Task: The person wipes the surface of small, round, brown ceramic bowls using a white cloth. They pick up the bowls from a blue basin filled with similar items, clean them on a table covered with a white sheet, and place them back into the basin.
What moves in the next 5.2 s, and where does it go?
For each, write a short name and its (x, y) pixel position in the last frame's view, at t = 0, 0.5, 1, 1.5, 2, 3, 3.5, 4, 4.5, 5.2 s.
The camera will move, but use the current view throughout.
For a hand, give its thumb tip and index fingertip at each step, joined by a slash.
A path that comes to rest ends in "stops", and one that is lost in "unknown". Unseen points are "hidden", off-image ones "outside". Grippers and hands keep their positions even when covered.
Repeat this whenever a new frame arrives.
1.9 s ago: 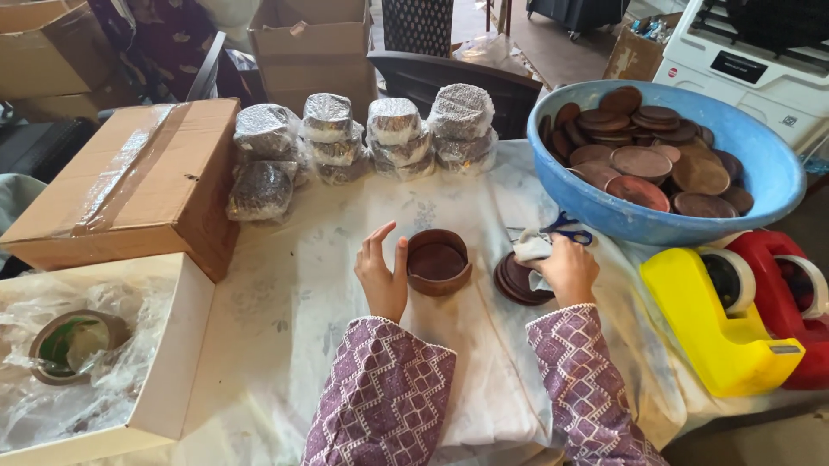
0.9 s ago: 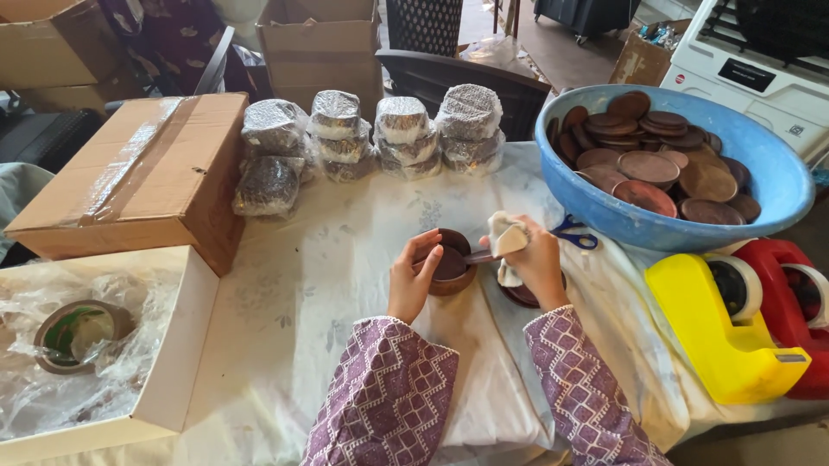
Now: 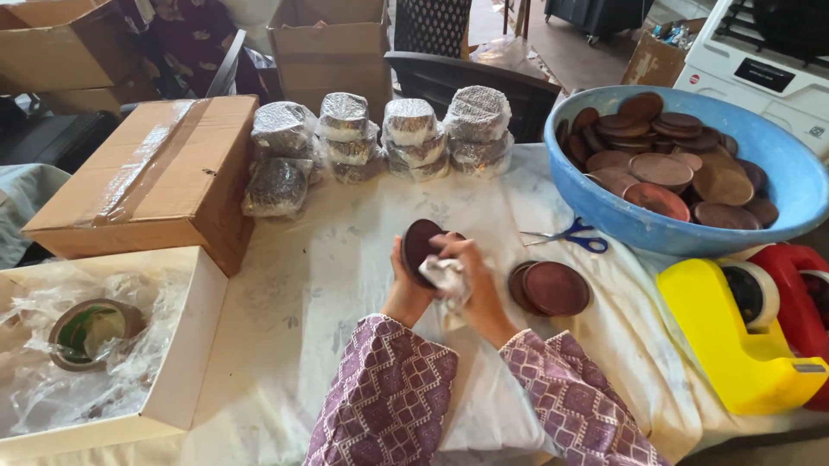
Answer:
white wiping cloth: (446, 281) (426, 287) (434, 280) (439, 274) (446, 271) (434, 284) (456, 224) (476, 249) (434, 251) (454, 240)
dark brown shallow round dish: (425, 251) (414, 245) (416, 249) (419, 248) (422, 250) (420, 250) (446, 254) (432, 257) (440, 244) (445, 245)
left hand: (391, 239)/(442, 233) (379, 231)/(422, 210) (384, 234)/(423, 213) (386, 233)/(426, 212) (388, 233)/(425, 212) (385, 238)/(422, 212) (432, 257)/(436, 217) (437, 250)/(413, 218) (393, 244)/(440, 236) (417, 268)/(440, 222)
right hand: (442, 280)/(443, 247) (432, 297)/(421, 281) (436, 291)/(424, 276) (441, 284)/(430, 271) (446, 280)/(439, 264) (445, 286)/(429, 280) (460, 261)/(455, 237) (466, 252)/(463, 237) (429, 279)/(426, 239) (461, 263)/(457, 228)

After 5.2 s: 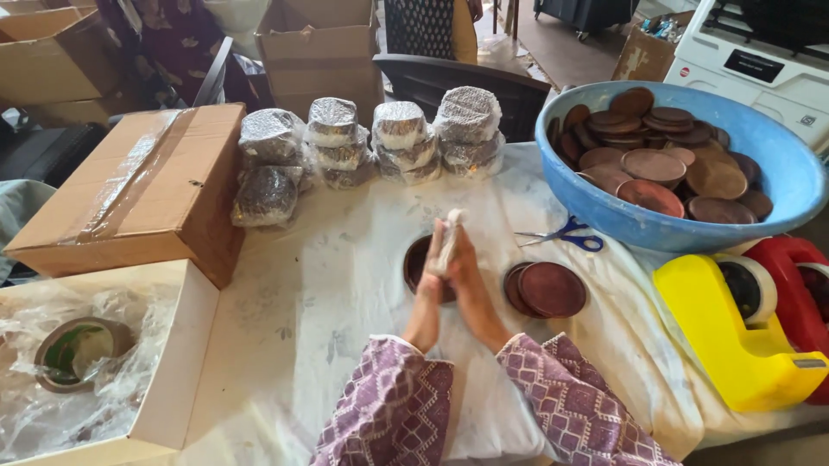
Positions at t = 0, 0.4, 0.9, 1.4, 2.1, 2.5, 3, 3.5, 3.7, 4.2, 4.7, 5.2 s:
white wiping cloth: (449, 241) (472, 234) (492, 234) (457, 242) (470, 244) (447, 248) (430, 258) (464, 244) (473, 244) (434, 268) (446, 266) (459, 264)
left hand: (411, 271)/(435, 223) (459, 264)/(442, 227) (424, 249)/(439, 237) (413, 256)/(446, 226) (437, 254)/(395, 225) (408, 247)/(444, 235) (383, 260)/(435, 236) (461, 266)/(447, 229) (438, 254)/(412, 225) (390, 246)/(429, 235) (442, 276)/(437, 222) (437, 256)/(419, 228)
right hand: (457, 264)/(453, 228) (474, 240)/(462, 238) (483, 241)/(486, 234) (456, 258)/(462, 217) (466, 245)/(462, 238) (435, 272)/(433, 236) (443, 267)/(445, 224) (463, 245)/(454, 248) (470, 243)/(462, 240) (418, 294)/(413, 256) (448, 269)/(446, 252) (448, 270)/(452, 257)

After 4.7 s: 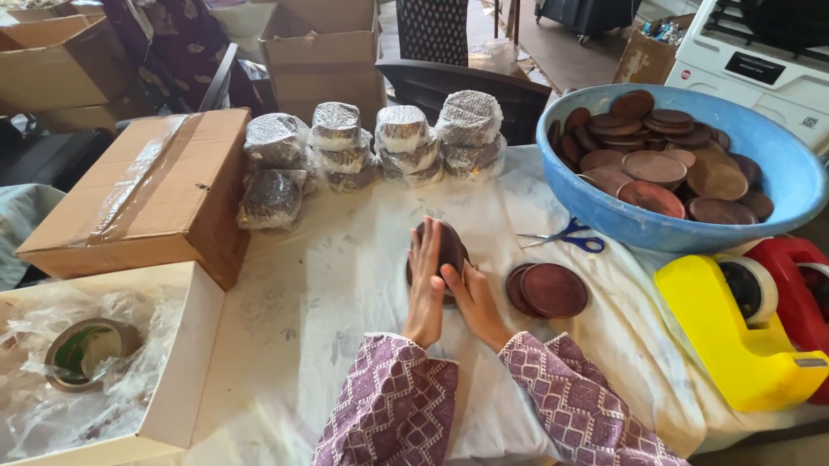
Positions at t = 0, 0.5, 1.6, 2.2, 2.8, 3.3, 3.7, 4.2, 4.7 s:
white wiping cloth: (444, 266) (457, 264) (475, 269) (476, 267) (473, 270) (474, 266) (493, 257) (550, 298) (446, 268)
dark brown shallow round dish: (444, 252) (436, 261) (440, 259) (440, 259) (438, 257) (438, 264) (438, 270) (438, 270) hidden
reddish-brown shallow round dish: (554, 290) (554, 290) (554, 290) (554, 290) (554, 290) (554, 290) (554, 290) (534, 282) (406, 261)
left hand: (440, 276)/(434, 222) (434, 257)/(416, 229) (445, 282)/(415, 246) (446, 282)/(421, 247) (432, 268)/(407, 240) (418, 266)/(412, 242) (403, 253)/(387, 238) (382, 250)/(377, 242) (379, 244)/(406, 222)
right hand: (445, 269)/(443, 253) (446, 271)/(450, 257) (463, 255)/(478, 266) (463, 255)/(475, 262) (463, 257)/(474, 260) (463, 257)/(472, 253) (481, 243)/(493, 240) (530, 306)/(550, 268) (441, 256)/(446, 231)

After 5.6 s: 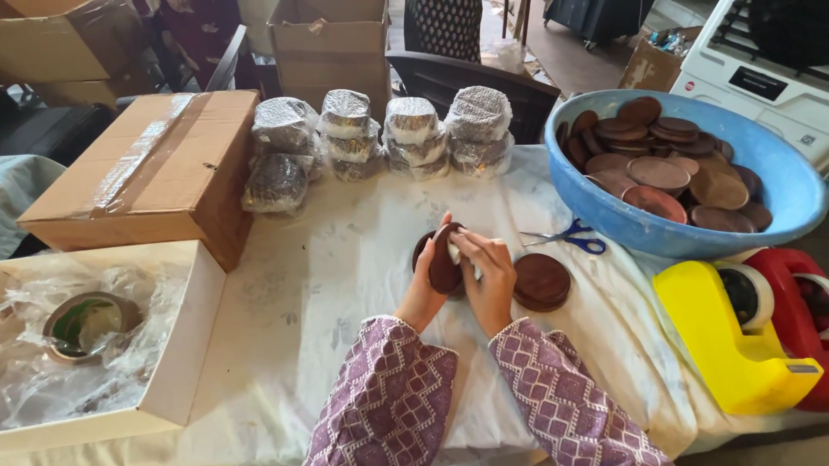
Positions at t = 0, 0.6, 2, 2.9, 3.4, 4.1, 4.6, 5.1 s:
white wiping cloth: (457, 250) (481, 245) (497, 243) (472, 256) (494, 240) (493, 246) (492, 250) (466, 246)
reddish-brown shallow round dish: (447, 259) (460, 261) (443, 254) (440, 240) (431, 241) (466, 239) (449, 249) (447, 239)
left hand: (422, 238)/(444, 215) (432, 239)/(457, 218) (424, 238)/(438, 227) (454, 256)/(431, 213) (419, 242)/(434, 232) (459, 264)/(455, 217) (435, 244)/(445, 234) (400, 242)/(452, 235)
right hand: (462, 257)/(451, 236) (466, 257)/(460, 237) (477, 242)/(487, 233) (458, 250)/(453, 249) (469, 242)/(487, 226) (460, 256)/(458, 254) (474, 243)/(478, 235) (439, 272)/(441, 231)

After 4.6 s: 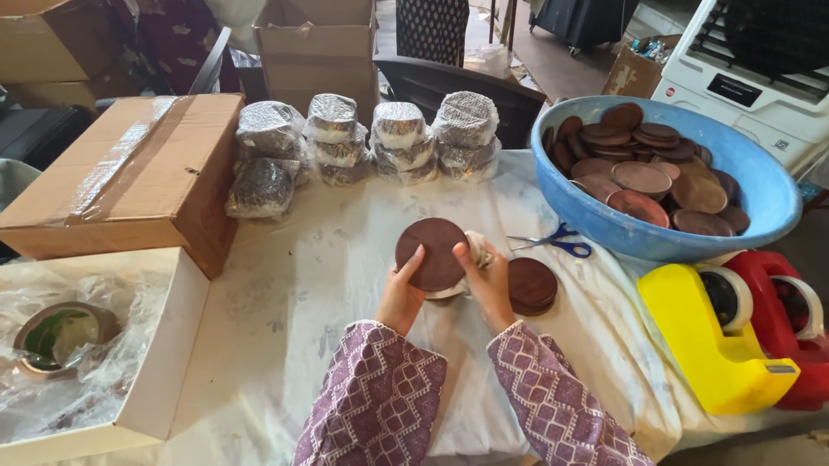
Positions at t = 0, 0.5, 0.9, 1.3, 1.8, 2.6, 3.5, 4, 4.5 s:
white wiping cloth: (474, 254) (448, 251) (471, 248) (486, 252) (457, 261) (428, 259) (464, 248) (487, 250) (498, 259)
reddish-brown shallow round dish: (431, 254) (429, 244) (445, 248) (444, 268) (440, 281) (417, 257) (450, 250) (451, 256) (424, 253)
left hand: (418, 249)/(428, 239) (383, 248)/(435, 240) (460, 281)/(453, 235) (420, 253)/(403, 225) (421, 259)/(433, 239) (394, 263)/(406, 227) (446, 268)/(435, 253) (468, 293)/(452, 240) (445, 276)/(397, 231)
right hand: (456, 247)/(461, 239) (422, 277)/(423, 236) (465, 247)/(454, 236) (465, 244)/(467, 240) (451, 265)/(447, 243) (422, 280)/(422, 239) (479, 242)/(461, 231) (467, 241)/(464, 241) (505, 240)/(496, 231)

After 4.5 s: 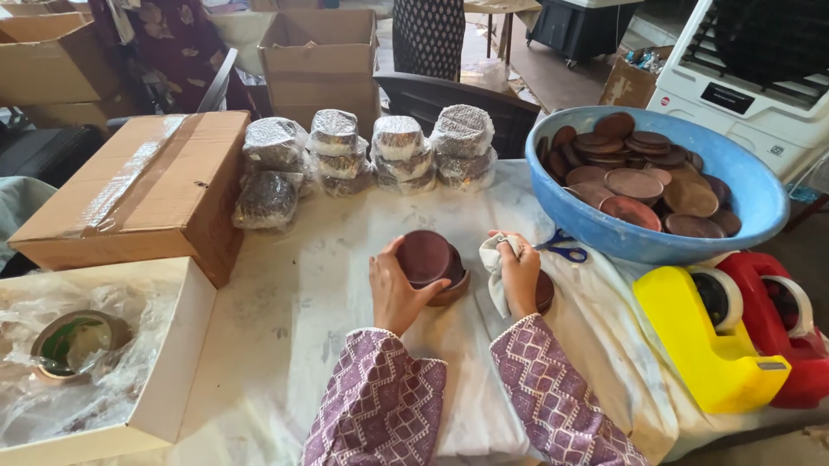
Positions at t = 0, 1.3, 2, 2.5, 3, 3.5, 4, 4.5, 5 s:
white wiping cloth: (496, 263) (481, 275) (483, 266) (481, 271) (476, 269) (487, 256) (479, 270) stops
reddish-brown shallow round dish: (424, 258) (434, 267) (441, 267) (439, 269) (438, 270) (443, 262) (439, 271) stops
left hand: (444, 280)/(397, 237) (425, 269)/(408, 247) (425, 269)/(417, 248) (422, 269)/(414, 248) (422, 273)/(416, 250) (417, 260)/(414, 240) (416, 268)/(408, 261) (417, 273)/(394, 261) (416, 274)/(407, 262)
right hand: (502, 245)/(493, 236) (461, 262)/(468, 254) (467, 257)/(475, 250) (464, 259)/(470, 259) (460, 264)/(474, 256) (471, 245)/(475, 249) (464, 259)/(472, 262) stops

